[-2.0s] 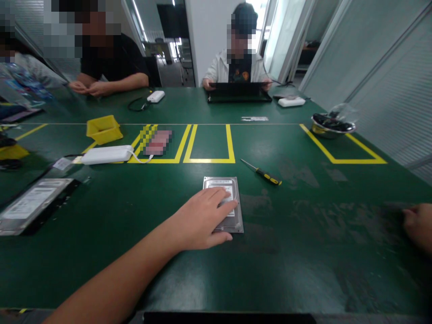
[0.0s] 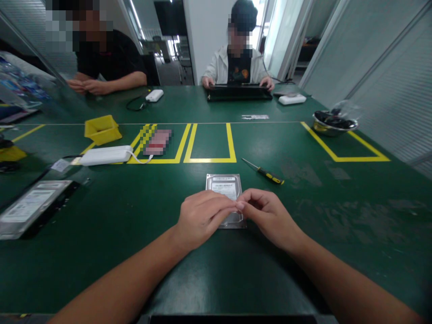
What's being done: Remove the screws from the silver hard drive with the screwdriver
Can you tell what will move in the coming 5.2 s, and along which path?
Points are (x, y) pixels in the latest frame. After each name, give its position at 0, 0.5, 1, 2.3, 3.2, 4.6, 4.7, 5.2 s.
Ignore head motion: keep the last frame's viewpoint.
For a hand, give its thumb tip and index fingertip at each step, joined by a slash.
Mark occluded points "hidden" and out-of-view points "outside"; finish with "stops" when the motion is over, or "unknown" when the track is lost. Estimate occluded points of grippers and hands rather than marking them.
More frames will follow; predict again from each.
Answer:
left hand: (235, 209)/(238, 207) (226, 202)/(232, 198) (218, 194)/(221, 195) (203, 223)/(206, 228) (204, 226)/(206, 230) (199, 228)/(204, 230) stops
right hand: (235, 203)/(237, 210) (237, 203)/(228, 200) (234, 216)/(225, 208) (224, 228)/(225, 221) (224, 228)/(224, 221) (224, 229)/(222, 220) (224, 229)/(222, 220) (227, 224)/(225, 213)

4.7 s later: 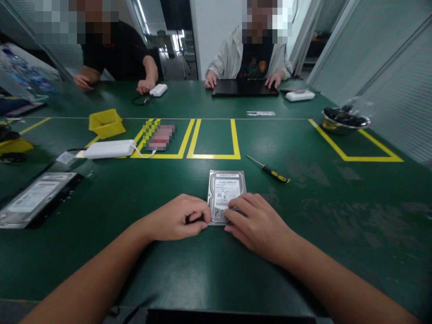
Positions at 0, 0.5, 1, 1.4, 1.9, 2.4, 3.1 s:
black and yellow screwdriver: (273, 173) (273, 173) (273, 173) (274, 174) (281, 155) (250, 203) (231, 208)
right hand: (228, 226)/(225, 217) (231, 221)/(229, 210) (280, 182)/(286, 180) (281, 180)/(284, 179) (296, 155)/(292, 153) (279, 188)/(267, 178) (247, 204)/(239, 191)

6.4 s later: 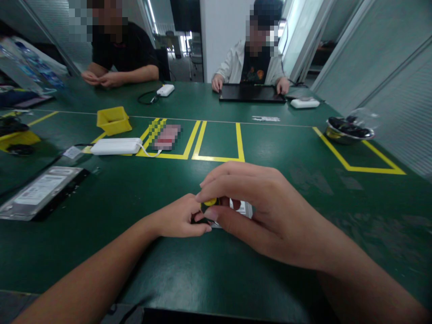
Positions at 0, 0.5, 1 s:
black and yellow screwdriver: (211, 204) (209, 208) (210, 215)

